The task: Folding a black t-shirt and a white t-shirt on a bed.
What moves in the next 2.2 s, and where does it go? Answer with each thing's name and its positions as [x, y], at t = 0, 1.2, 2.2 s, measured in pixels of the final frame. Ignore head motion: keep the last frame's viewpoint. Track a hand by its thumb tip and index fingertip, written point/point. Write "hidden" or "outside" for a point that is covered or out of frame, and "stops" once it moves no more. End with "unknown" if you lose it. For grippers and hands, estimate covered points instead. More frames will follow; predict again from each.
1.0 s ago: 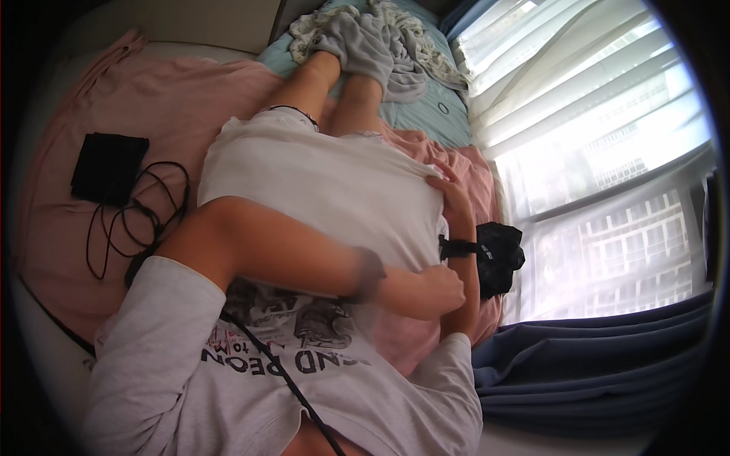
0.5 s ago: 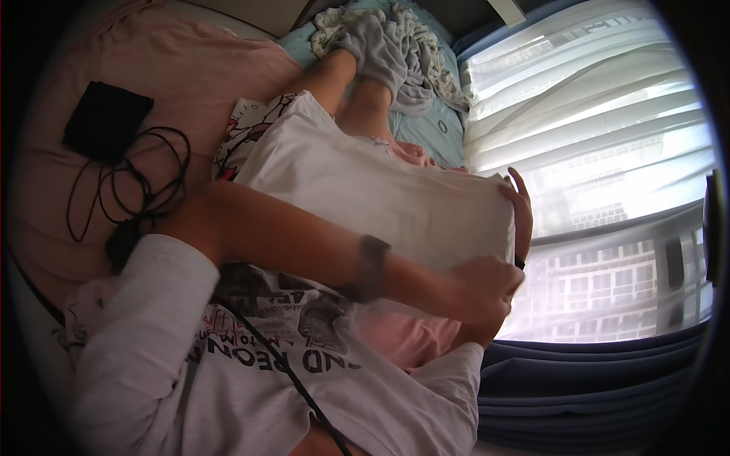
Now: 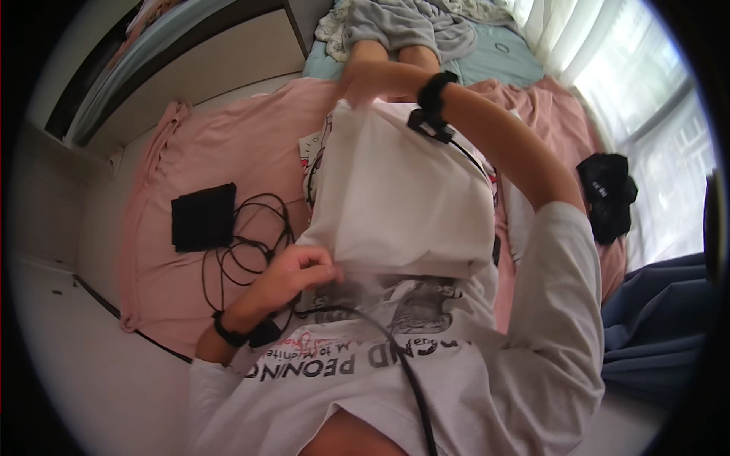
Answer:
white t-shirt: [399, 196] [379, 198] [357, 54]
left hand: [331, 268]/[326, 276] [301, 256]/[311, 249] [204, 87]/[198, 99]
right hand: [358, 103]/[341, 102] [336, 114]/[321, 108] outside

